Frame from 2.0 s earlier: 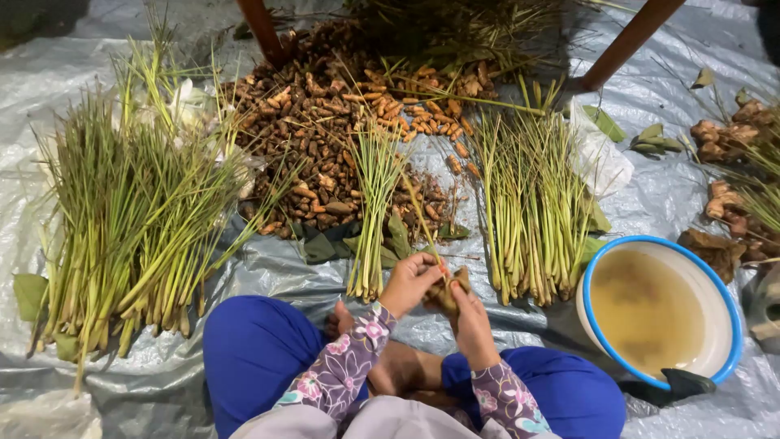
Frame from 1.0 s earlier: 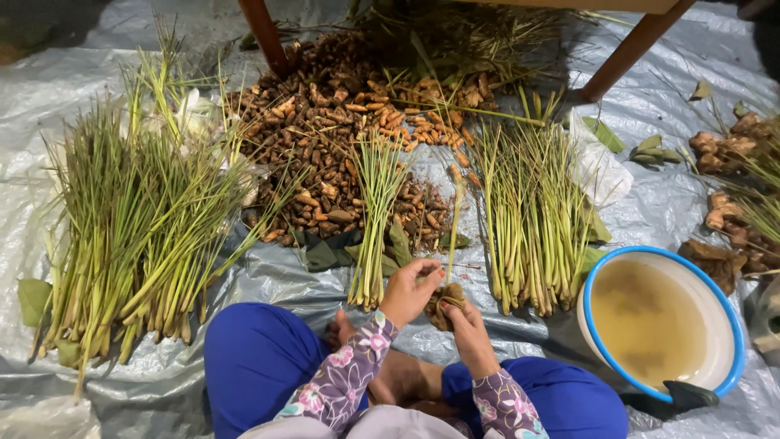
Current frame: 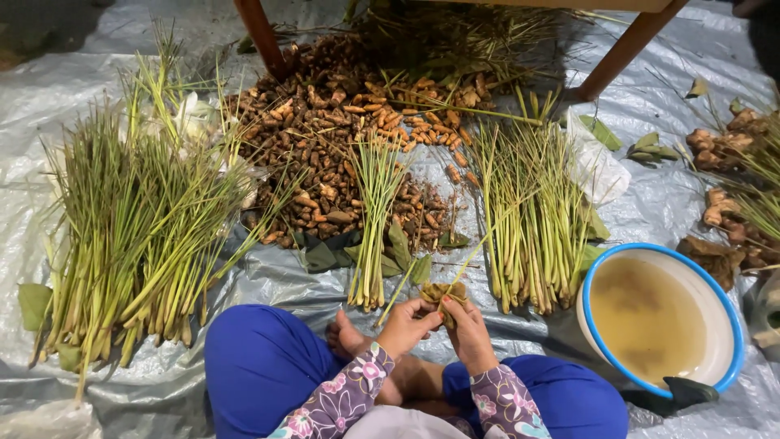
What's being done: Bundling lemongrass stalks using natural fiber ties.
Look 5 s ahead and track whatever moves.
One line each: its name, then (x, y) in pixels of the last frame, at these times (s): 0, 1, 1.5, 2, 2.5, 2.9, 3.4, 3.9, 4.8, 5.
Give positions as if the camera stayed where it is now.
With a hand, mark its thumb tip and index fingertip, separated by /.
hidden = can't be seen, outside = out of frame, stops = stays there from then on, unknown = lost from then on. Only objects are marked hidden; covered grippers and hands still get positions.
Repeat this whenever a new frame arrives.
thin lemongrass stalk: (466, 266) (457, 268) (450, 276) (452, 277) (449, 280) (449, 284) (447, 289) (443, 301) (436, 313) (435, 316)
left hand: (441, 314)/(441, 313) (432, 339)/(425, 332) (432, 327)/(430, 327) (434, 335)/(427, 335) (432, 333)/(428, 332) (433, 339)/(428, 337) (429, 349)/(424, 346) (432, 331)/(436, 334) (420, 346)/(423, 348) (418, 349)/(420, 352)

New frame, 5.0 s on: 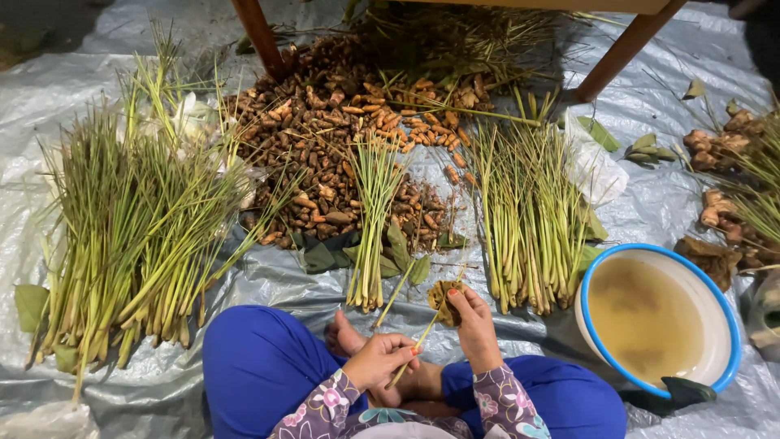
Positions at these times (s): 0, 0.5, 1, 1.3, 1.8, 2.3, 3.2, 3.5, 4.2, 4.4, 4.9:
crumpled brown rag: (446, 300) (439, 304) (442, 302) (447, 300) (453, 297) (452, 296) (466, 290) (478, 284) (505, 286) (504, 284) (495, 291)
thin lemongrass stalk: (435, 317) (432, 317) (430, 322) (430, 322) (425, 321) (416, 323) (397, 325) (386, 331) (299, 316) (298, 244) (369, 205)
left hand: (418, 350)/(420, 353) (430, 329)/(435, 332) (428, 334)/(431, 339) (423, 341)/(425, 343) (398, 347)/(397, 357) (384, 351)/(386, 360) (342, 361)/(344, 370) (324, 363)/(329, 371) (266, 350)/(278, 350) (285, 283)/(300, 277) (371, 231)/(371, 230)
right hand: (451, 292)/(446, 291) (444, 296)/(442, 299) (448, 294)/(445, 292) (453, 291)/(448, 287) (458, 288)/(456, 286) (459, 288)/(457, 284) (473, 282)/(470, 278) (485, 276)/(484, 276) (515, 276)/(511, 274) (515, 277)/(511, 276) (505, 284)/(503, 282)

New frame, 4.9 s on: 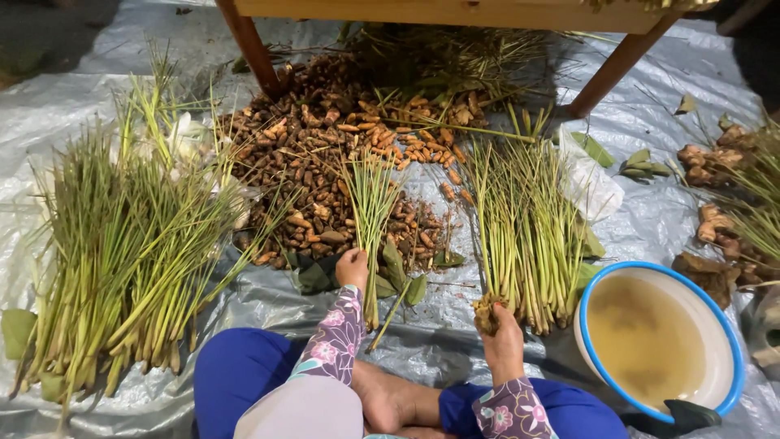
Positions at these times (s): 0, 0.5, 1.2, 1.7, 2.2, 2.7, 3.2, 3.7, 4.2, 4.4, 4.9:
crumpled brown rag: (487, 313) (484, 315) (535, 325) (528, 318) (524, 317) (478, 322) (464, 329) (467, 328) (461, 335) stops
thick lemongrass stalk: hidden hidden hidden (477, 240) (475, 243) (491, 223) (500, 271) (504, 268) (489, 275) stops
left hand: (362, 252)/(362, 250) (369, 269)/(355, 252) (474, 305)/(471, 309) (491, 304)/(484, 307) (478, 300)/(481, 300) (456, 327)/(457, 307) (458, 350)/(463, 337) (466, 355)/(467, 348) (462, 359)/(461, 369) (463, 360)/(461, 371) (463, 359)/(464, 363)
right hand: (497, 307)/(495, 304) (493, 308)/(491, 305) (545, 331)/(545, 319) (538, 319)/(538, 313) (541, 317)/(536, 306) (498, 323)/(483, 311) (467, 332)/(465, 321) (476, 324)/(475, 321) (466, 330)/(465, 324) stops

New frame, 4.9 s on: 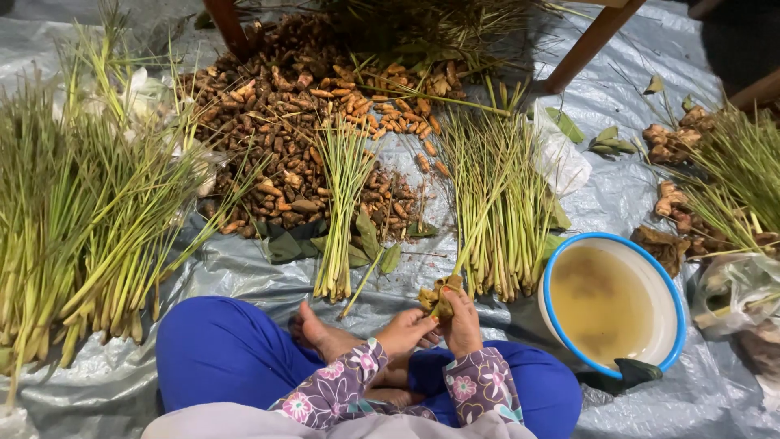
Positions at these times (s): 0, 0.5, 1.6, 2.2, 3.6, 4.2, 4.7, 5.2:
crumpled brown rag: (440, 299) (433, 299) (434, 299) (431, 300) (420, 287) (398, 275) (381, 274) (377, 279)
thick lemongrass stalk: (468, 244) (462, 245) (462, 253) (457, 261) (431, 274) (401, 277) (381, 283) (376, 291)
left hand: (437, 321)/(438, 325) (434, 318)/(431, 319) (429, 328)/(431, 330) (424, 334)/(427, 338) (392, 350)/(399, 352) (363, 355)/(370, 358) (350, 348)/(361, 346) (360, 331)/(368, 332)
right hand: (444, 290)/(445, 289) (437, 292)/(436, 285) (439, 290)/(437, 286) (436, 292)/(434, 287) (427, 279)/(421, 275) (402, 268)/(399, 261) (387, 265)/(383, 260) (379, 271)/(376, 268)

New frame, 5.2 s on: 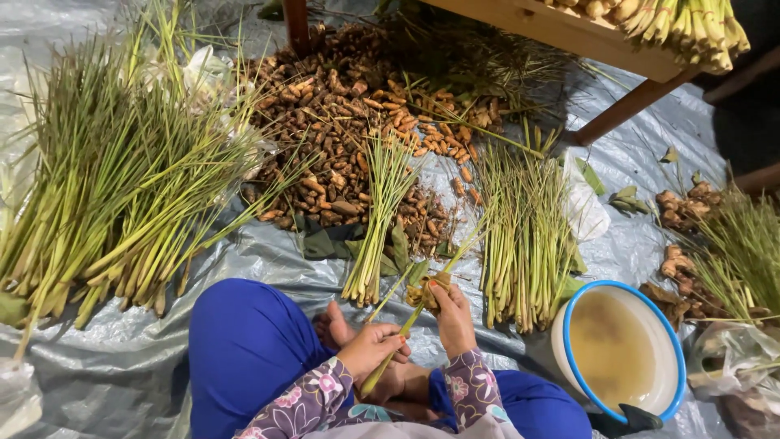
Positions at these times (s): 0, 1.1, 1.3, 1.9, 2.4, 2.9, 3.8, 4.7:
crumpled brown rag: (429, 290) (438, 288) (439, 288) (450, 284) (455, 283) (462, 279) (483, 269) (495, 259)
thick lemongrass stalk: (425, 302) (415, 316) (412, 318) (409, 321) (405, 323) (403, 324) (403, 323) (407, 316)
left hand: (403, 338)/(409, 340) (390, 348)/(394, 353) (385, 352)/(392, 356) (376, 355)/(383, 359) (370, 357)/(379, 361) (367, 358)/(374, 364) (363, 356)/(373, 363) (364, 349)/(373, 357)
right hand: (434, 284)/(428, 280) (444, 282)/(441, 275) (447, 280)/(444, 275) (456, 278)/(452, 274) (460, 277)/(459, 272) (470, 274)/(468, 269) (494, 264)/(493, 257) (507, 252)/(505, 244)

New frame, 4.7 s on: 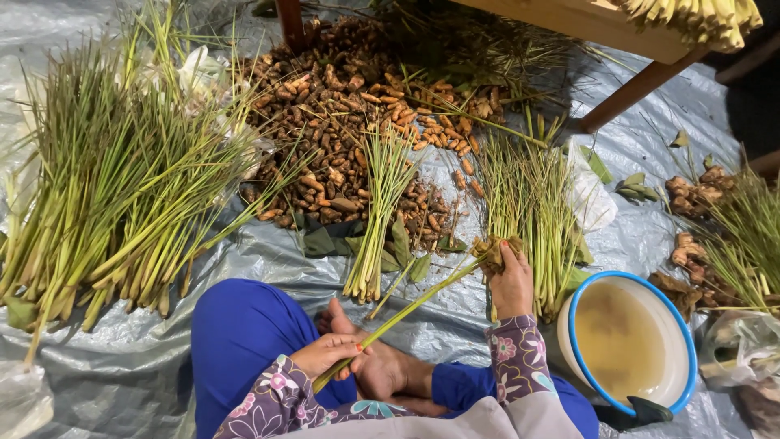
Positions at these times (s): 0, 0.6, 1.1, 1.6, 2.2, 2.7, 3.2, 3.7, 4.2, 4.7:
crumpled brown rag: (494, 252) (498, 249) (501, 248) (531, 243) (437, 293) (435, 290) (444, 284) (459, 277) (459, 282) (469, 277)
thick lemongrass stalk: (405, 312) (405, 312) (406, 310) (399, 307) (413, 289) (432, 307) (432, 311) (433, 316) stops
left hand: (363, 347)/(372, 354) (361, 346)/(371, 354) (361, 346)/(371, 354) (360, 343)/(371, 348) (390, 329)/(392, 317) (407, 345)/(406, 337) (405, 351)/(405, 341) (403, 355)/(406, 348) stops
right hand: (505, 245)/(504, 237) (510, 240)/(509, 234) (517, 239)/(517, 238) (552, 240)/(544, 233) (453, 291)/(431, 279) (448, 286)/(442, 282) (460, 280)/(449, 277) (477, 275)/(461, 266) (471, 279)/(465, 273) (483, 272)/(481, 266)

